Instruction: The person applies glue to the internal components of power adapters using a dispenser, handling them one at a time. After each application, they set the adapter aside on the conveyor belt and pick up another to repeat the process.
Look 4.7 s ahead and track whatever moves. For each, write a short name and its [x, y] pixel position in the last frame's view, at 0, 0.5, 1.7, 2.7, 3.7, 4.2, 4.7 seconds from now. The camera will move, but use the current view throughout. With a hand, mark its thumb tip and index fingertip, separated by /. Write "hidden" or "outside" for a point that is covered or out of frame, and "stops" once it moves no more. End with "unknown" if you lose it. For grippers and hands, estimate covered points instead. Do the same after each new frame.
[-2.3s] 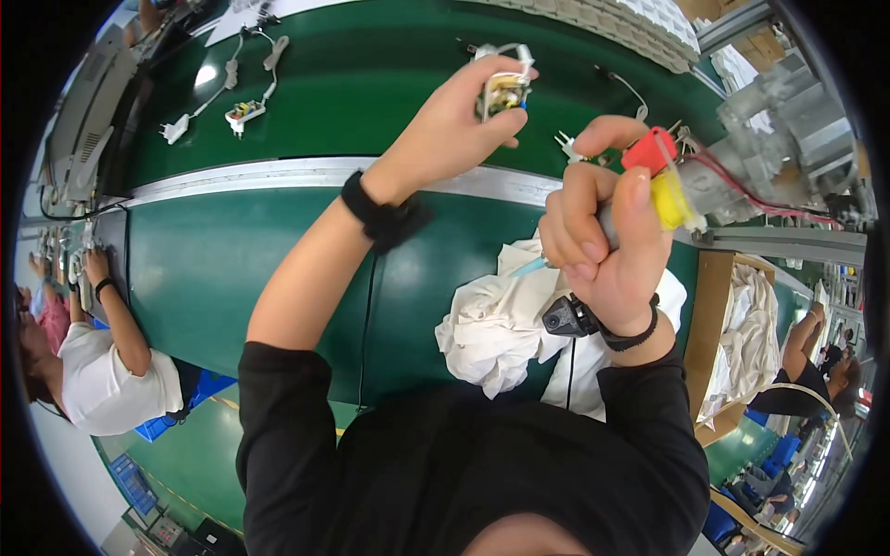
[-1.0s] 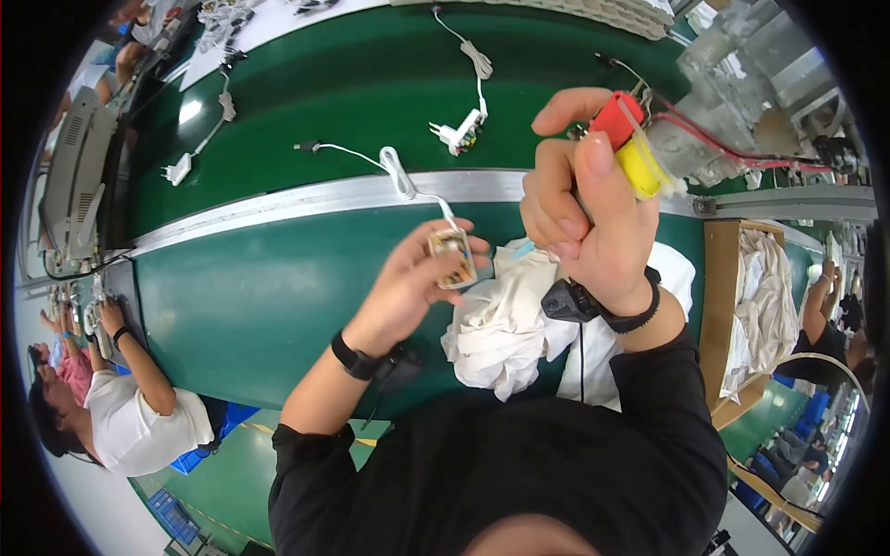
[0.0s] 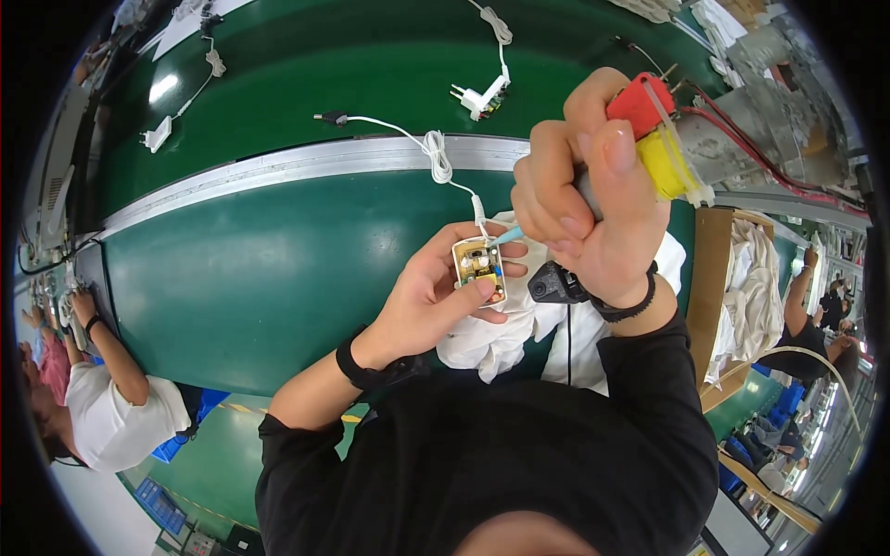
glue dispenser with blue nozzle: [663, 164] [667, 192] [622, 220] [670, 186] [669, 156] [645, 139] [650, 139]
white corded power adapter: [478, 268] [455, 247] [477, 249] [484, 19] [669, 142] stops
white corded power adapter: [157, 135] [157, 135] [157, 135] [157, 135] [379, 155] [475, 249] [470, 251]
left hand: [493, 281]/[503, 229] [470, 252]/[476, 207] [452, 241]/[486, 207] [484, 36]/outside [370, 132]/[403, 129] [503, 273]/[508, 224] [501, 275]/[509, 225]
right hand: [630, 125]/[572, 136] [643, 164]/[558, 144] [611, 199]/[536, 186] [628, 150]/[550, 114] [612, 117]/[555, 100] [621, 96]/[559, 109] [637, 90]/[569, 107]

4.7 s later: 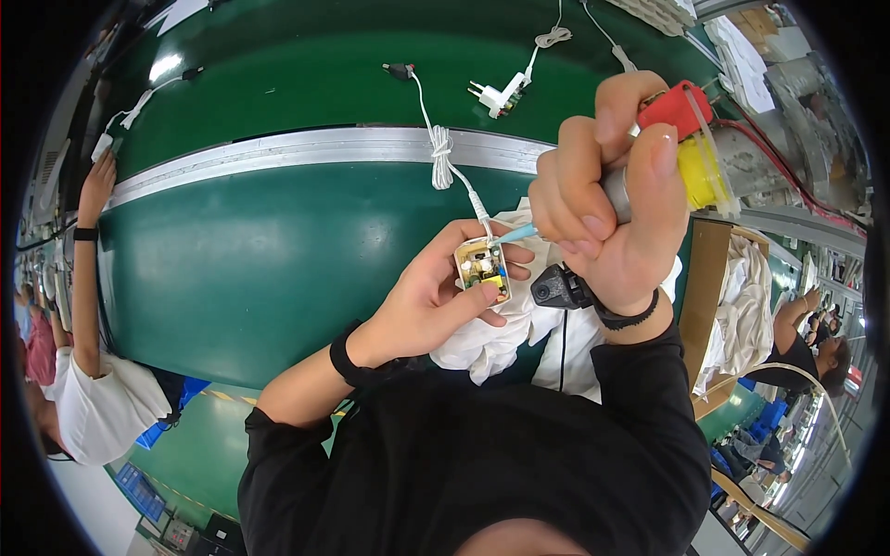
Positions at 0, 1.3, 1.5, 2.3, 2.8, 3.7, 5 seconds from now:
glue dispenser with blue nozzle: [698, 174] [676, 241] [681, 251] [728, 163] [697, 199] [776, 256] [776, 256]
white corded power adapter: [483, 271] [463, 252] [464, 254] [419, 10] [402, 82] stops
left hand: [496, 285]/[507, 232] [461, 243]/[486, 194] [459, 245]/[486, 195] [425, 14]/outside [390, 107]/[366, 50] [321, 450]/[318, 395] [272, 370]/[269, 338]
right hand: [696, 120]/[611, 120] [689, 185]/[592, 176] [692, 185]/[597, 177] [669, 88]/[586, 66] [627, 128]/[590, 121] [681, 310]/[714, 240] unknown

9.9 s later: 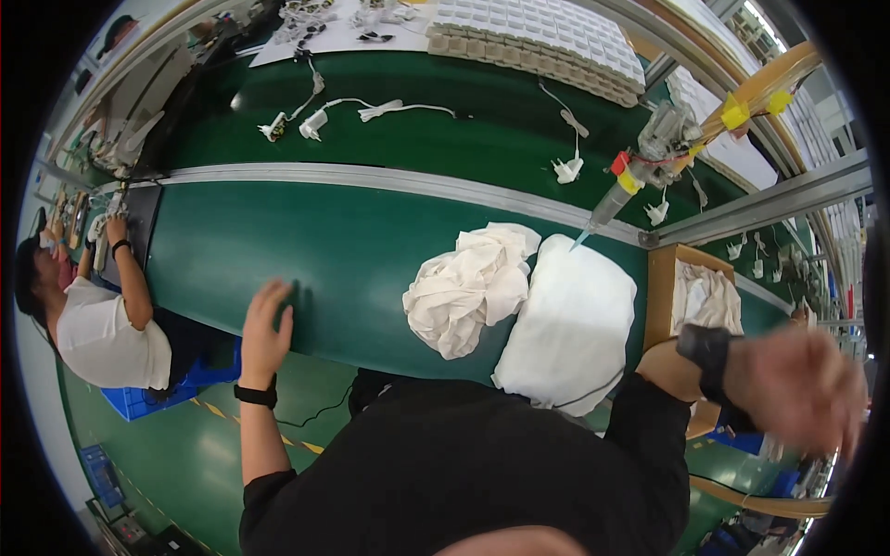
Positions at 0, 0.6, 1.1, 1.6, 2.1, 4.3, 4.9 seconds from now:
glue dispenser with blue nozzle: [629, 181] [612, 170] [529, 104] [527, 81] [477, 83] [453, 95] [433, 86]
white corded power adapter: [313, 125] [328, 124] [412, 169] [447, 203] [463, 210] [455, 186] [453, 184]
left hand: [284, 304]/[285, 282] [328, 120]/[314, 113] [409, 143]/[412, 153] [460, 209]/[463, 203] [472, 228]/[484, 206] [454, 201]/[474, 186] [454, 201]/[475, 187]
right hand: [810, 469]/[822, 452] [609, 183]/[618, 163] [515, 119]/[504, 106] [526, 103]/[510, 100] [518, 106]/[504, 108] [494, 108]/[476, 120] [496, 104]/[480, 110]

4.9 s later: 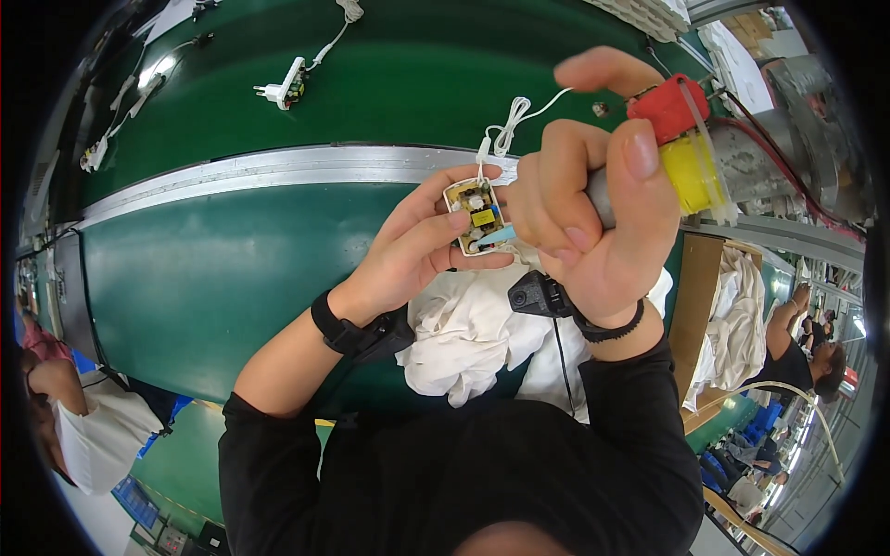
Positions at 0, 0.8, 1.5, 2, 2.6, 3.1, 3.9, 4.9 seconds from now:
glue dispenser with blue nozzle: [687, 175] [694, 161] [712, 152] [698, 150] [714, 167] [702, 182] [723, 218] [696, 173]
white corded power adapter: [476, 217] [473, 97] [473, 97] [473, 97] [473, 97] [473, 97] [473, 97] hidden
white corded power adapter: [285, 86] [285, 86] [475, 218] [481, 231] [468, 216] [457, 228] [468, 250] [454, 83]
left hand: [465, 209]/[494, 170] [437, 103]/[432, 82] [455, 215]/[468, 186] [482, 262]/[498, 209] [459, 232]/[478, 189] [453, 227]/[473, 182] [446, 209]/[490, 187] [437, 105]/[435, 69]
right hand: [631, 85]/[544, 62] [660, 98]/[582, 55] [684, 86]/[596, 57] [658, 81]/[572, 79] [678, 76]/[569, 92] [681, 99]/[569, 125] [734, 152]/[591, 115] [675, 104]/[573, 62]

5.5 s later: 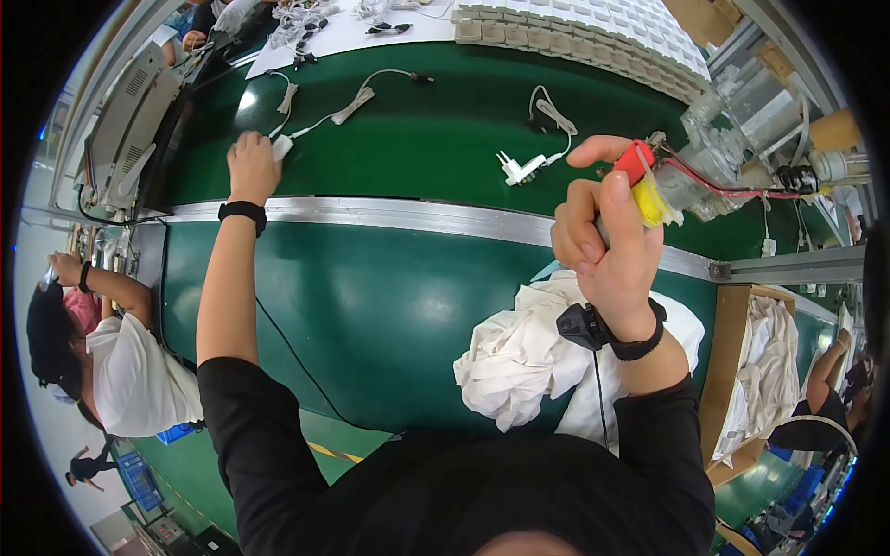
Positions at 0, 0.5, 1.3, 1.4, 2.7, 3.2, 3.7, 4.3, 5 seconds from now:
glue dispenser with blue nozzle: [648, 200] [655, 190] [661, 184] [657, 188] [649, 198] [652, 198] [644, 211] [667, 203] [648, 188]
white corded power adapter: [280, 147] [433, 153] [536, 283] [532, 280] [515, 257] [519, 259] [526, 261] [496, 206] [456, 158]
white corded power adapter: [253, 152] [253, 152] [253, 152] [253, 152] [253, 152] [253, 152] [253, 152] [253, 152] [294, 159]
left hand: [272, 156]/[266, 140] [417, 149]/[437, 148] [542, 299]/[552, 271] [539, 296]/[550, 264] [513, 260]/[527, 235] [511, 260]/[530, 237] [514, 259]/[541, 240] [534, 198]/[545, 176] [347, 125]/[323, 115]
right hand: [620, 167]/[573, 154] [625, 161]/[586, 151] [629, 146]/[597, 151] [624, 150]/[598, 158] [616, 165]/[593, 181] [610, 168]/[584, 164] [614, 178]/[587, 197] [650, 173]/[596, 147] [621, 159]/[572, 143]

